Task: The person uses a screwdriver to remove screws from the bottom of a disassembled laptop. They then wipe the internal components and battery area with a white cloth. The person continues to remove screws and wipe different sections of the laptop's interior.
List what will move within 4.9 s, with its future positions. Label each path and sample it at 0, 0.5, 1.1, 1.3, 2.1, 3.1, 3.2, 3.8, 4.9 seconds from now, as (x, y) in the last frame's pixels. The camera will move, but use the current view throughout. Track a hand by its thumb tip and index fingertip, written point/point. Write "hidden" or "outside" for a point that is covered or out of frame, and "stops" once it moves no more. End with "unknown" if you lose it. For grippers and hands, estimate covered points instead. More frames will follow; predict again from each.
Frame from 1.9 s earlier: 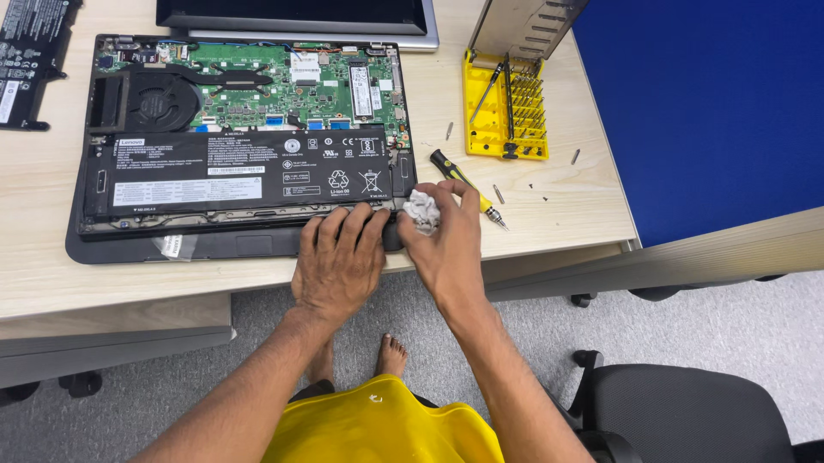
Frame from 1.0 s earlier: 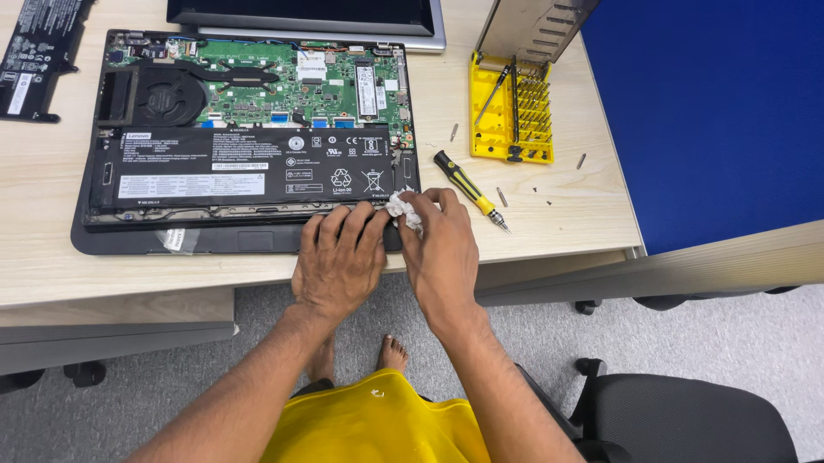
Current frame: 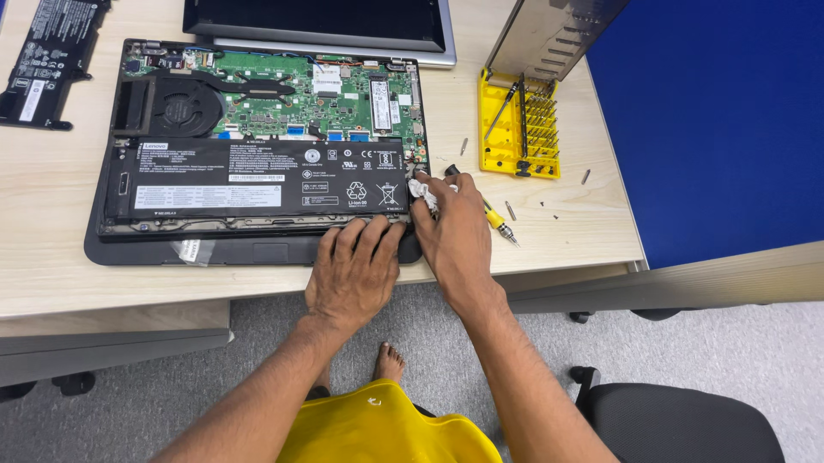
crumpled white cloth: (424, 194) (420, 195) (420, 201) (419, 199) (449, 211) (458, 179) (459, 176) (453, 170) (530, 190)
left hand: (394, 259)/(399, 227) (392, 257)/(398, 227) (392, 259)/(398, 228) (393, 258)/(399, 226) (390, 257)/(397, 227) (425, 226)/(425, 189) (425, 228)/(425, 189) (427, 229)/(424, 193) (426, 222)/(425, 189)
right hand: (418, 203)/(422, 175) (418, 205)/(421, 174) (417, 212)/(422, 182) (414, 216)/(420, 180) (449, 216)/(447, 201) (441, 197)/(432, 167) (441, 193)/(434, 165) (441, 191)/(428, 155) (533, 193)/(547, 170)

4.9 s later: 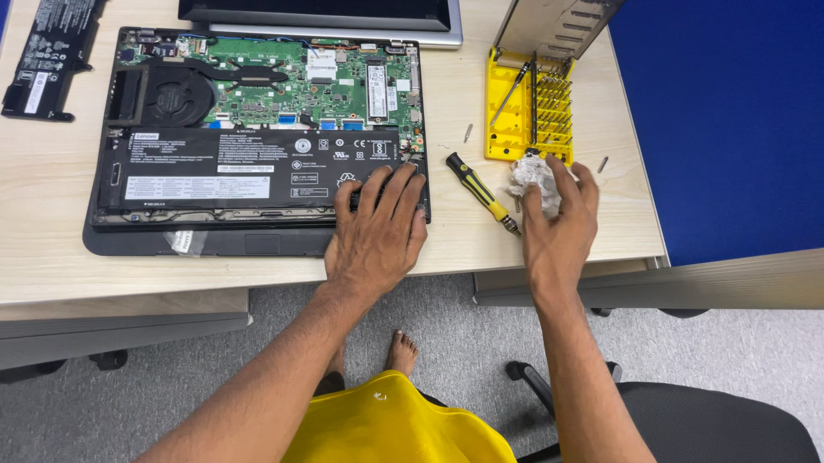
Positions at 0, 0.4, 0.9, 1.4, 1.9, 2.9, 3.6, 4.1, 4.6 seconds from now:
yellow and black screwdriver: (483, 194) (519, 197) (528, 112) (466, 100) (464, 98) (446, 99) (442, 133) (446, 136) (439, 146)
right hand: (536, 186)/(555, 160) (493, 214)/(506, 200) (472, 132)/(475, 126) (440, 134)/(449, 124) (438, 137)/(445, 127) (425, 144)/(435, 131) (429, 164)/(436, 149) (428, 164)/(434, 150) (427, 170)/(435, 149)

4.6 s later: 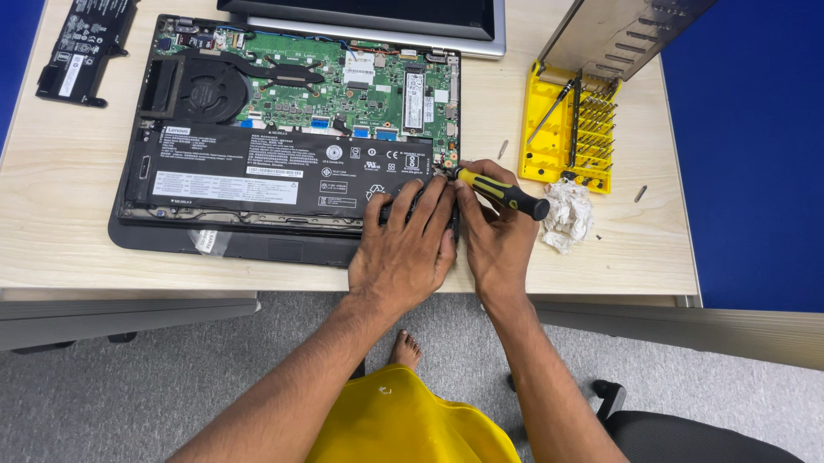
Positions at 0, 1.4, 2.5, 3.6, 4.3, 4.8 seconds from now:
crumpled white cloth: (566, 215) (566, 215) (566, 215) (566, 215) (552, 214) (461, 179)
yellow and black screwdriver: (498, 192) (483, 202) (478, 203) (492, 180) (475, 147) (475, 147)
left hand: (448, 236)/(445, 192) (449, 238)/(444, 195) (449, 236)/(442, 196) (428, 231)/(431, 202) (418, 230)/(424, 206) (418, 227)/(422, 205)
right hand: (460, 189)/(471, 167) (454, 198)/(464, 173) (453, 197)/(464, 171) (486, 222)/(504, 204) (552, 229)/(569, 199) (474, 195)/(473, 171)

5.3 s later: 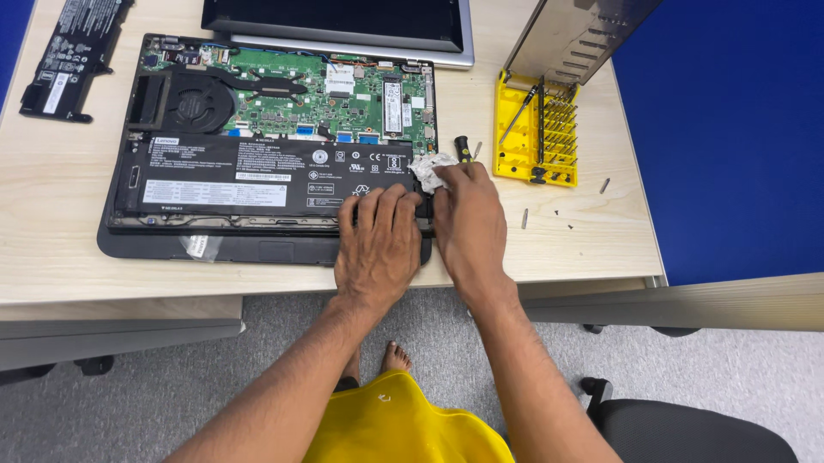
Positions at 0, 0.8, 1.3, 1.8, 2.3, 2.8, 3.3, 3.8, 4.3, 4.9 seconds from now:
crumpled white cloth: (430, 170) (438, 172) (433, 177) (463, 192) (423, 176) (425, 161) (440, 179) (424, 183) (424, 183) (451, 201)
right hand: (444, 186)/(443, 167) (434, 172)/(440, 155) (432, 183)/(434, 169) (455, 189)/(459, 174) (424, 180)/(424, 161) (427, 161)/(423, 151) (439, 178)/(444, 165) (429, 194)/(433, 172) (430, 199)/(429, 174) (448, 198)/(450, 185)

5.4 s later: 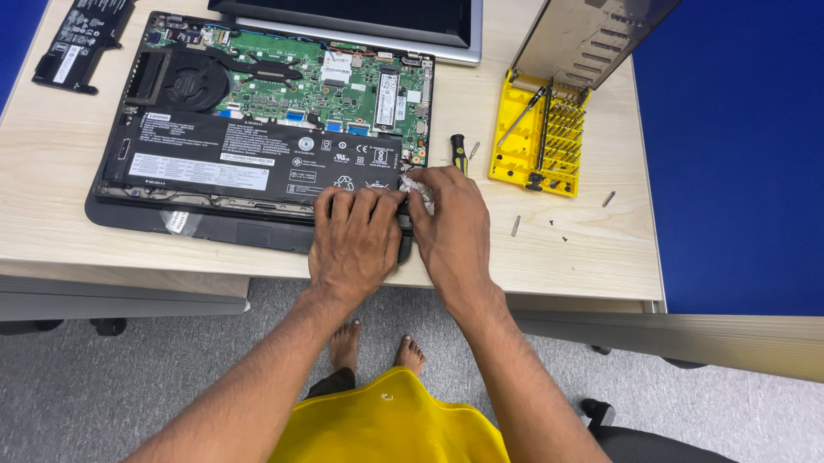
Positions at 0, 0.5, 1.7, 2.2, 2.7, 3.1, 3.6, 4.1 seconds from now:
crumpled white cloth: (416, 190) (417, 192) (416, 196) (458, 205) (402, 212) (402, 211) (434, 179) (400, 182)
right hand: (415, 195)/(415, 177) (413, 195)/(415, 174) (411, 205)/(411, 180) (447, 197)/(455, 188) (398, 218)/(401, 195) (398, 221)/(402, 197) (431, 185)/(443, 168) (408, 190)/(413, 182)

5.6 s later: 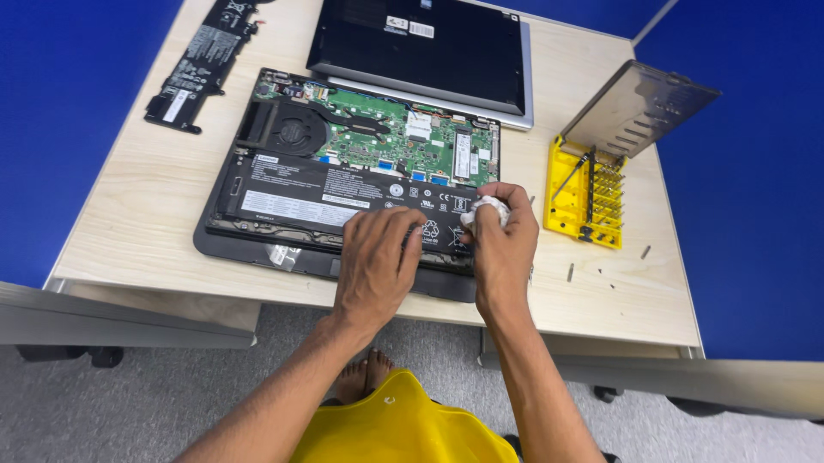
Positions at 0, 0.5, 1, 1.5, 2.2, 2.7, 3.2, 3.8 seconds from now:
crumpled white cloth: (485, 212) (441, 185) (368, 173) (258, 168) (232, 141) (233, 149) (304, 153) (282, 160)
left hand: (418, 235)/(419, 221) (350, 197)/(345, 201) (211, 153)/(217, 140) (225, 161)/(229, 151) (233, 168)/(235, 160) stops
right hand: (485, 203)/(479, 194) (451, 181)/(438, 173) (373, 180)/(369, 151) (269, 192)/(263, 168) (240, 159)/(243, 136) (244, 160)/(248, 145) (311, 156)/(317, 140) (285, 176)/(290, 165)

